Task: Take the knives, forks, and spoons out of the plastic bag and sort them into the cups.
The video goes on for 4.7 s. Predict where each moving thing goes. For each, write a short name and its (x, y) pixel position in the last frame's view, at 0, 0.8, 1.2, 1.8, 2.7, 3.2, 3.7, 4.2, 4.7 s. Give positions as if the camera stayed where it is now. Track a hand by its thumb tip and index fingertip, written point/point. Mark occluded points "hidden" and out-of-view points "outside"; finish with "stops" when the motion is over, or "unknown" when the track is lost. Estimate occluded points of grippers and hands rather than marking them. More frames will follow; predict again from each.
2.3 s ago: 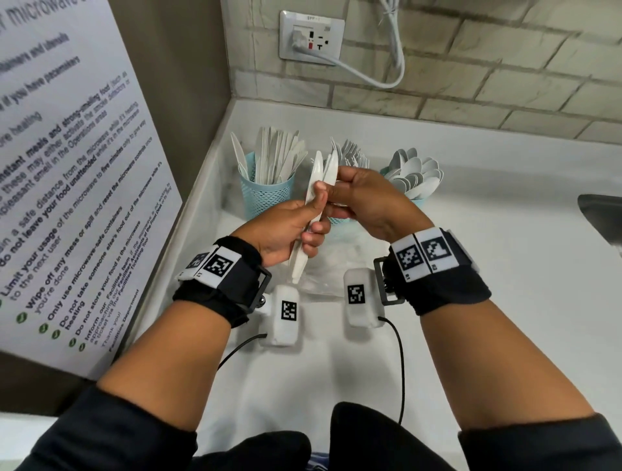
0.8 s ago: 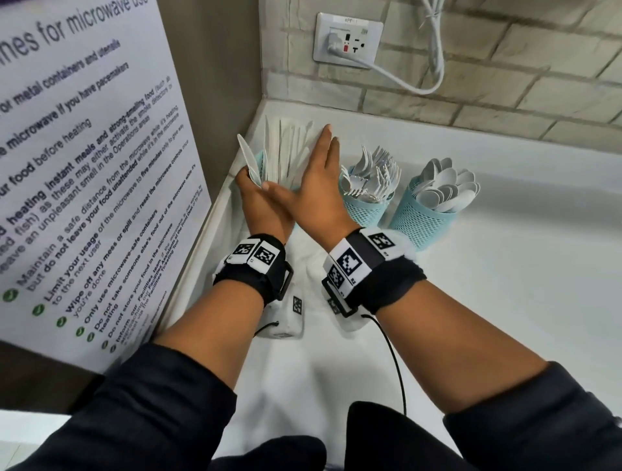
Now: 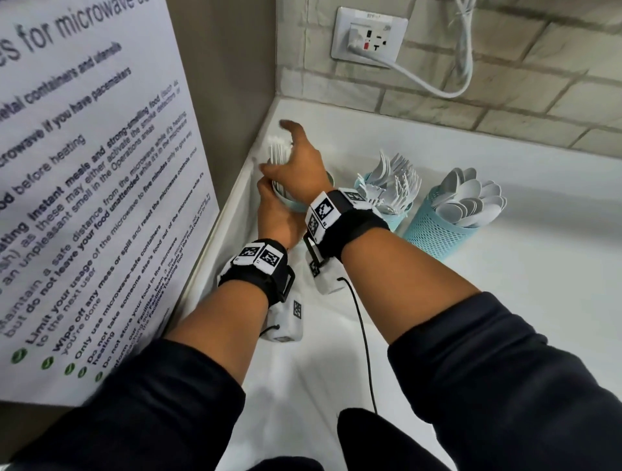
bunch of white plastic knives: (279, 155) (287, 153) (293, 150) (293, 150) (295, 165) stops
bunch of white plastic forks: (391, 185) (391, 185) (391, 185) (391, 185) (378, 176) (366, 172) (375, 176) (362, 173) (367, 174)
left hand: (300, 198)/(275, 179) (294, 207)/(279, 177) (304, 198)/(285, 180) (300, 202)/(278, 178) (391, 233)/(344, 195) (384, 221)/(351, 183) (384, 226)/(354, 187) (381, 223)/(355, 184) (387, 227)/(357, 189)
right hand: (264, 165)/(281, 127) (269, 157)/(301, 126) (273, 146)/(305, 121) (274, 152)/(295, 128) (346, 178)/(374, 149) (336, 167)/(355, 152) (361, 178)/(375, 172) (351, 161)/(358, 164) (356, 158)/(364, 162)

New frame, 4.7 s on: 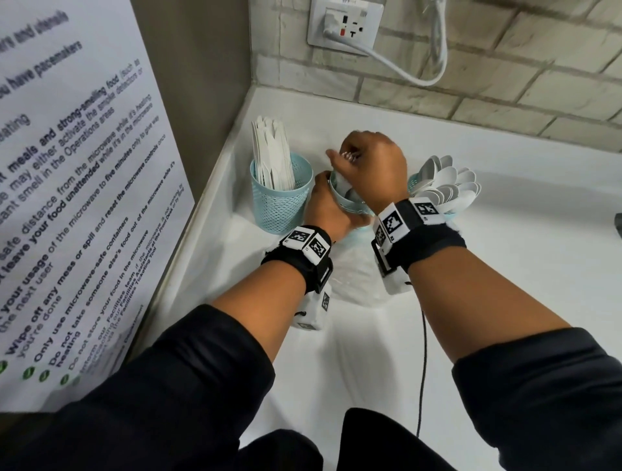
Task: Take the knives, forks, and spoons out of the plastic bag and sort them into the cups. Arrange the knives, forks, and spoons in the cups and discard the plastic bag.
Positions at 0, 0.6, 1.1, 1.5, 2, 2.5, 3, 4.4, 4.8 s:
bunch of white plastic forks: (346, 163) (343, 162) (368, 173) stops
bunch of white plastic spoons: (446, 185) (446, 185) (446, 185) (433, 178) (429, 170) (436, 174) (433, 173) (438, 191) (438, 191)
left hand: (368, 216)/(336, 179) (362, 214)/(337, 178) (374, 240)/(349, 227) (444, 239)/(398, 196) (448, 225)/(411, 193) (439, 228)/(404, 186) (434, 230)/(404, 187) (427, 230)/(396, 208) (400, 237)/(364, 223)
right hand: (335, 147)/(343, 151) (331, 153)/(344, 161) (416, 159)/(448, 144) (412, 173)/(425, 160) (403, 166)/(431, 148) (424, 162)/(431, 155) (421, 163)/(424, 148) (458, 137)/(464, 133) (479, 128)/(458, 151)

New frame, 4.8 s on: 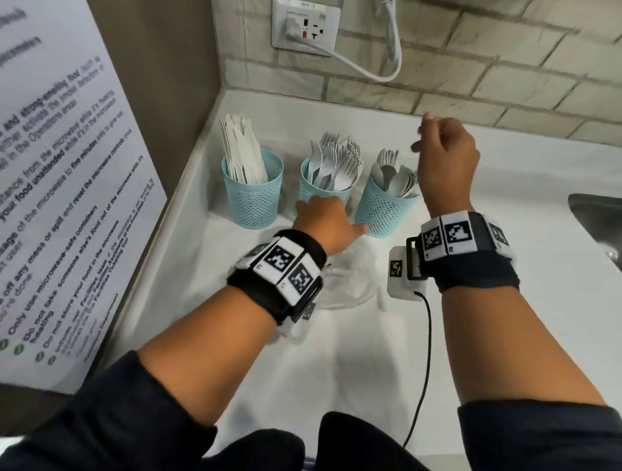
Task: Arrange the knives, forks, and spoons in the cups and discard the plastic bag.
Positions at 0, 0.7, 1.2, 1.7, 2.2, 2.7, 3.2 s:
clear plastic bag: (345, 275) (323, 263) (324, 231) (318, 224) (330, 264) hidden hidden
left hand: (367, 221)/(334, 211) (323, 207)/(298, 219) (304, 200)/(302, 222) (338, 191)/(335, 220) (314, 203)/(315, 228) (318, 214)/(324, 212) (311, 222)/(324, 228)
right hand: (428, 115)/(413, 138) (327, 208)/(329, 229) (328, 203)/(316, 209) (310, 211)/(303, 235) (320, 194)/(302, 243) (315, 215)/(310, 219) (336, 206)/(312, 240)

